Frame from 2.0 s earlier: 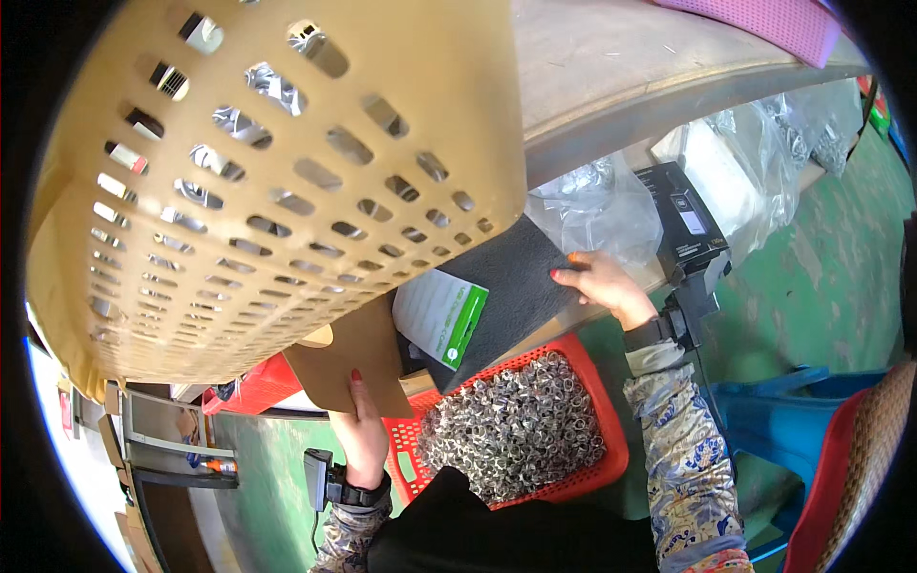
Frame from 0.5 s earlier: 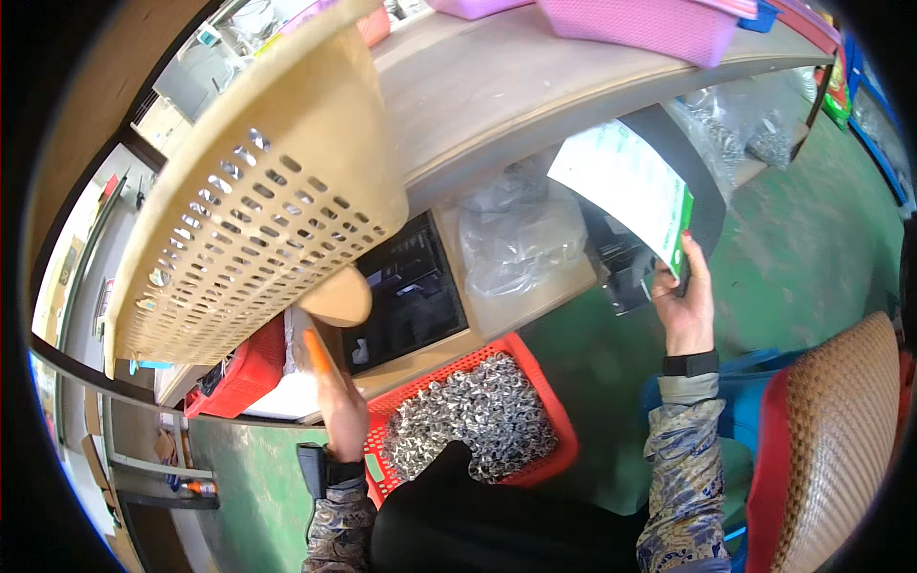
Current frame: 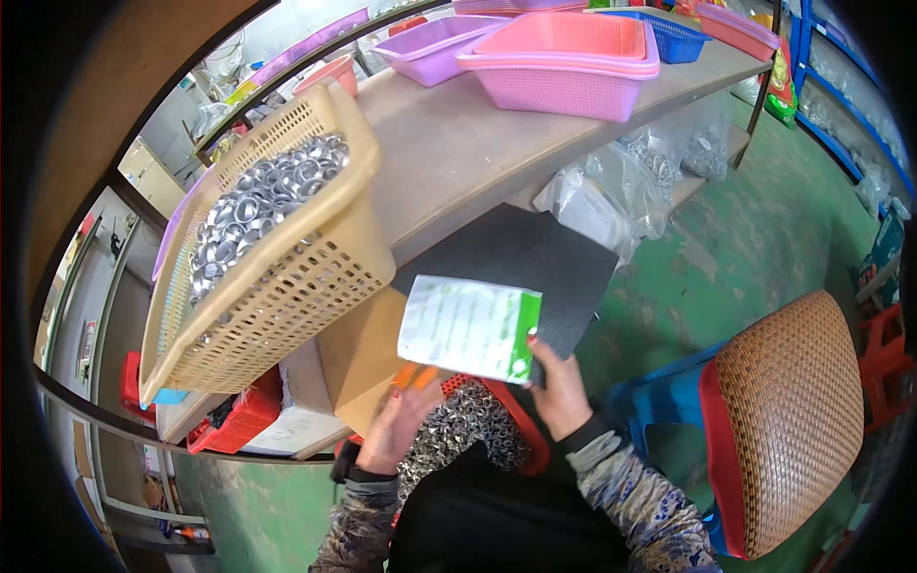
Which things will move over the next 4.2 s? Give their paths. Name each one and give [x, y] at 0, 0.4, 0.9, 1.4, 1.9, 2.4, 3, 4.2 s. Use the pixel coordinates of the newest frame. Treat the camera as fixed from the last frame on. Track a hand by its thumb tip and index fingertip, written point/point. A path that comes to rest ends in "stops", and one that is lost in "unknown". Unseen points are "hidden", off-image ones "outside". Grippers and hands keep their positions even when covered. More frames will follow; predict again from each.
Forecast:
dark foam sheet with white-green packet: [502, 294] [418, 364] [320, 470] [345, 529] [417, 450] stops
brown cardboard box: [361, 351] [380, 347] [397, 343] [383, 351] [379, 336] [359, 333] [370, 319] [381, 320]
left hand: [404, 397]/[418, 366] [353, 389]/[364, 376] [292, 500]/[293, 482] [312, 529]/[304, 522] [365, 448]/[330, 422] [374, 397]/[311, 374] [386, 378]/[321, 374] [375, 398]/[347, 380]
right hand: [533, 342]/[534, 331] [499, 401]/[494, 386] [454, 331]/[464, 337] [454, 324]/[446, 324] [384, 297]/[380, 295] [415, 385]/[400, 364] [413, 382]/[404, 378] [436, 325]/[425, 317]

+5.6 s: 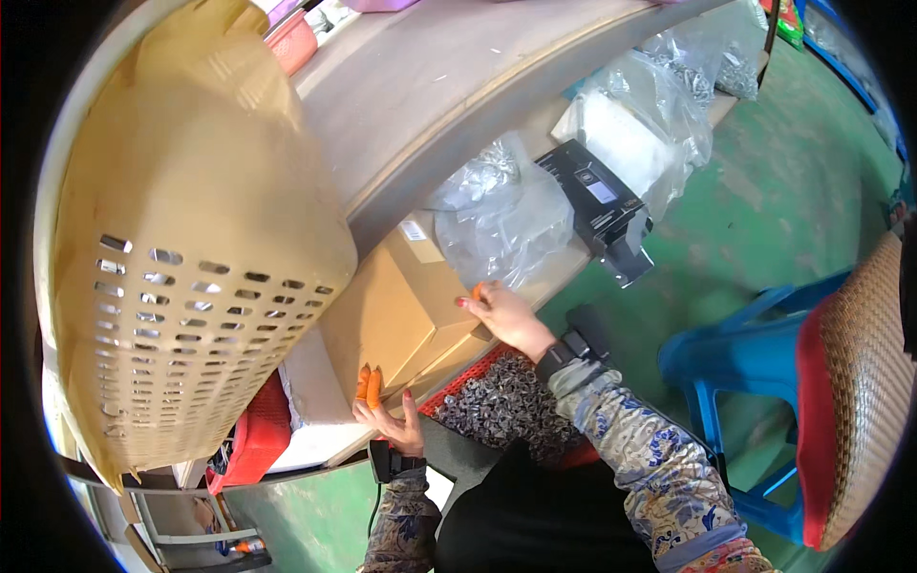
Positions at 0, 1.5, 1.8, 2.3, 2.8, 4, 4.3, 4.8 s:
brown cardboard box: [398, 308] [393, 310] [397, 303] [390, 304] [392, 312] [414, 336] [420, 352] [430, 364]
left hand: [407, 395]/[372, 378] [426, 367]/[373, 331] [433, 368]/[382, 330] [431, 352]/[373, 330] [431, 357]/[376, 326] [378, 416]/[402, 409] [374, 402]/[419, 388] [382, 442]/[425, 422]
right hand: [457, 304]/[469, 298] [459, 332]/[461, 313] [461, 340]/[468, 318] [460, 337]/[471, 315] [461, 321]/[457, 299] [465, 278]/[479, 282] [495, 311]/[494, 314] [555, 284]/[549, 296]

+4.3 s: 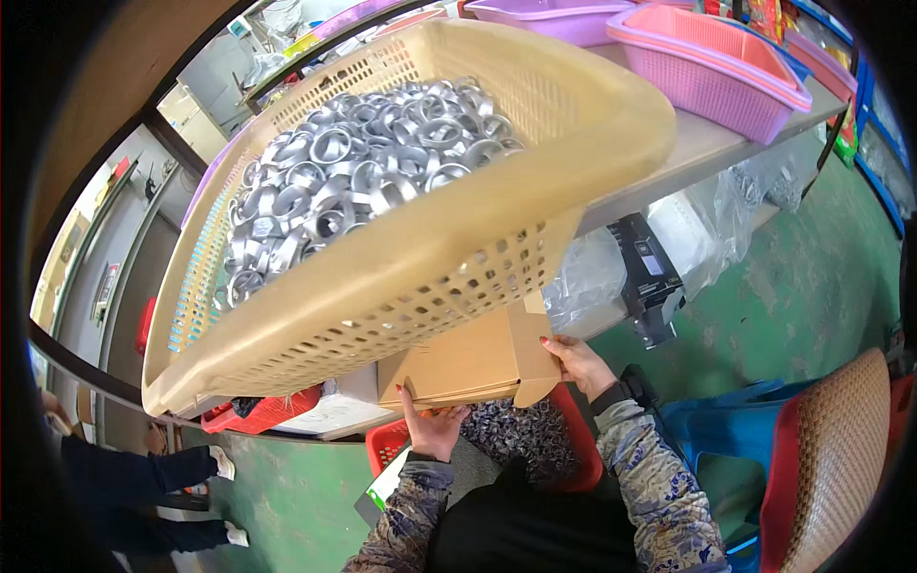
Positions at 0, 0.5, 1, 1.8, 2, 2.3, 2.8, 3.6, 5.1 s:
brown cardboard box: [461, 355] [471, 368] [500, 479] [508, 514] [526, 528] [551, 536] [559, 493] [550, 525] [476, 483]
left hand: [403, 388]/[443, 388] [409, 426]/[445, 420] [336, 464]/[360, 455] [324, 461]/[350, 450] [362, 504]/[334, 461] outside/[664, 563] outside/[586, 535] outside outside
right hand: [542, 338]/[537, 341] [604, 329]/[591, 338] [641, 354]/[605, 367] [657, 488]/[637, 462] [652, 450]/[641, 415] [649, 454]/[642, 418] [658, 461]/[657, 435] outside [603, 454]/[604, 429]

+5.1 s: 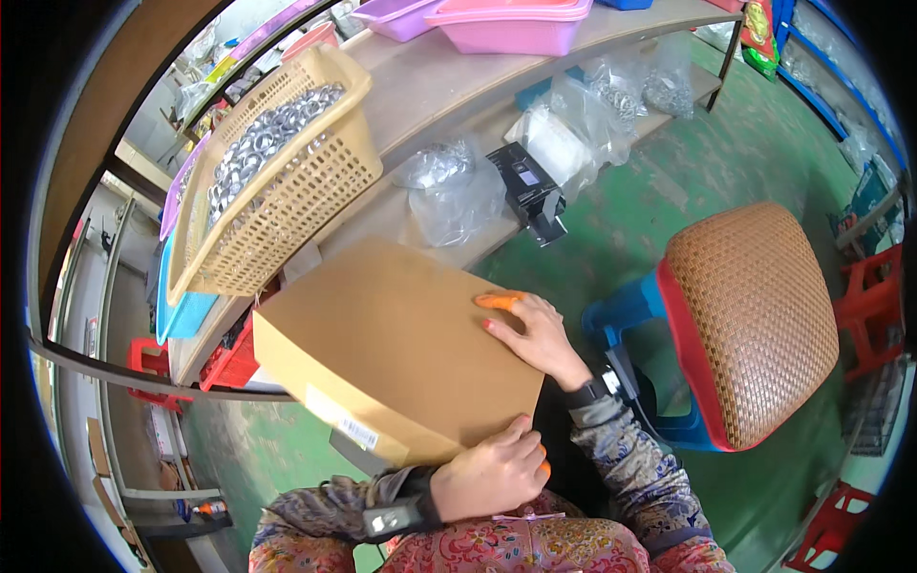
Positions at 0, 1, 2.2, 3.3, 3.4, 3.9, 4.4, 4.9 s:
brown cardboard box: [394, 351] [396, 369] [414, 274] [419, 283] [417, 285] [418, 294] [412, 286] [419, 286]
left hand: [523, 483]/[520, 468] [315, 379]/[334, 370] [348, 343]/[367, 333] [334, 347]/[356, 340] stops
right hand: [497, 322]/[496, 303] [552, 370]/[572, 318] [452, 220]/[464, 212] [478, 280]/[503, 280] [479, 280]/[503, 290] [487, 300]/[492, 295] [492, 292]/[492, 290] [502, 285]/[495, 280]

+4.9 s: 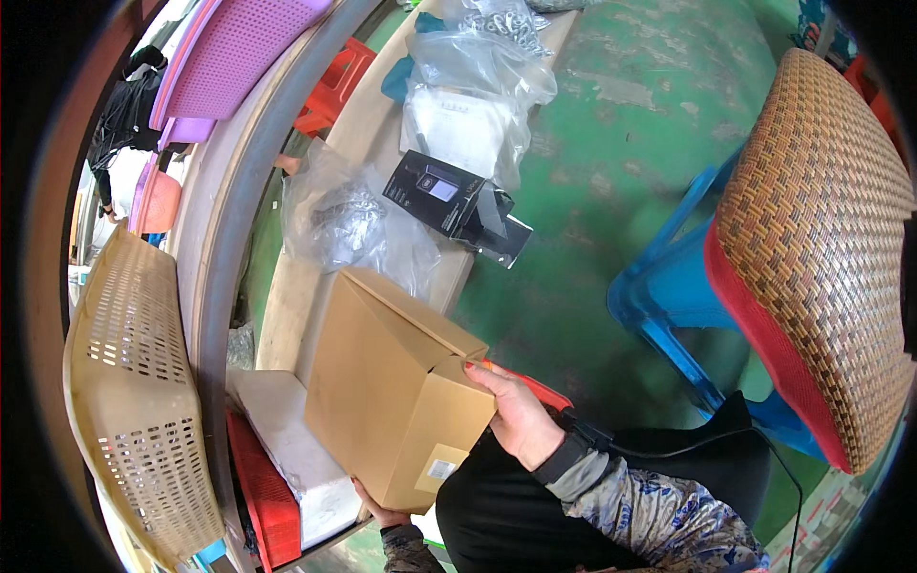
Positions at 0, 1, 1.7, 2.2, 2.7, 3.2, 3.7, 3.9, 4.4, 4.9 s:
brown cardboard box: [394, 387] [273, 393] [278, 458] [285, 467] [273, 431] stops
small black product box: [447, 199] [447, 199] [447, 199] [447, 199] [447, 199] [442, 189] [431, 195] [385, 240] [310, 409] [313, 449]
left hand: [351, 482]/[368, 460] [370, 430]/[378, 405] [418, 410]/[436, 394] [432, 522]/[404, 514] [441, 510]/[421, 503] [433, 398]/[385, 369] [420, 373]/[394, 352] [421, 408]/[378, 390] [376, 462]/[342, 458] [372, 459]/[350, 445]
right hand: [472, 363]/[462, 355] [374, 339]/[388, 289] [419, 317]/[424, 304] [431, 300]/[436, 289] [518, 251]/[511, 244] [462, 233]/[456, 161] [457, 230]/[469, 181] [424, 279]/[420, 223] [313, 421]/[299, 377] [412, 355]/[413, 341]

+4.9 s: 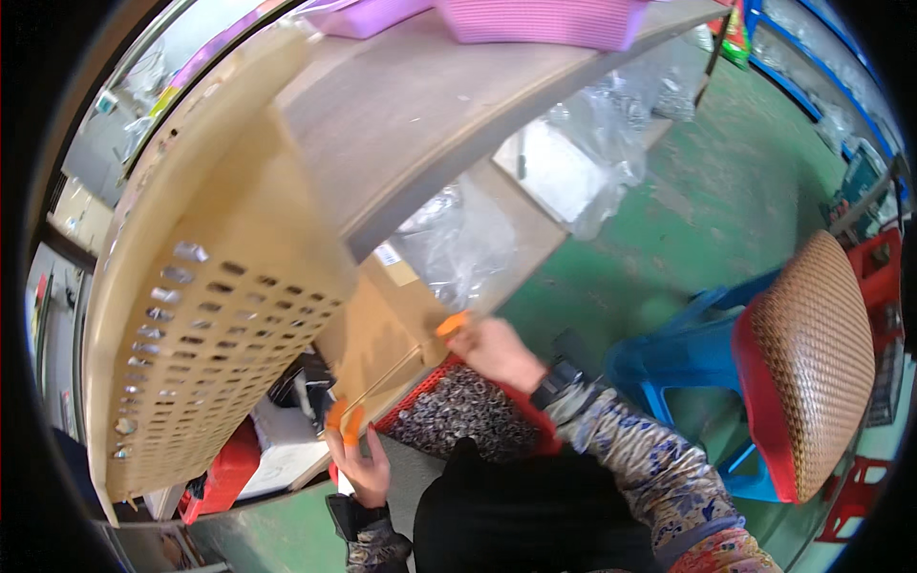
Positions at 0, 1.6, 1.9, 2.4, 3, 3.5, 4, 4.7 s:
clear plastic bag with white packs and tools: [570, 165] [495, 281] [436, 354] [502, 341] [523, 297] [520, 293] [526, 295] [556, 327]
left hand: [368, 427]/[355, 404] [413, 305]/[449, 287] [419, 346]/[442, 329] [429, 351]/[446, 334] [446, 359]/[456, 338] [450, 354]/[460, 338] [464, 346]/[475, 330] [559, 371]/[534, 326]
right hand: [454, 339]/[456, 327] [517, 373]/[511, 349] [497, 423]/[495, 345] [656, 268]/[633, 259] [680, 235]/[659, 226] [707, 235]/[653, 222] [632, 249]/[610, 236] [564, 319]/[556, 307]

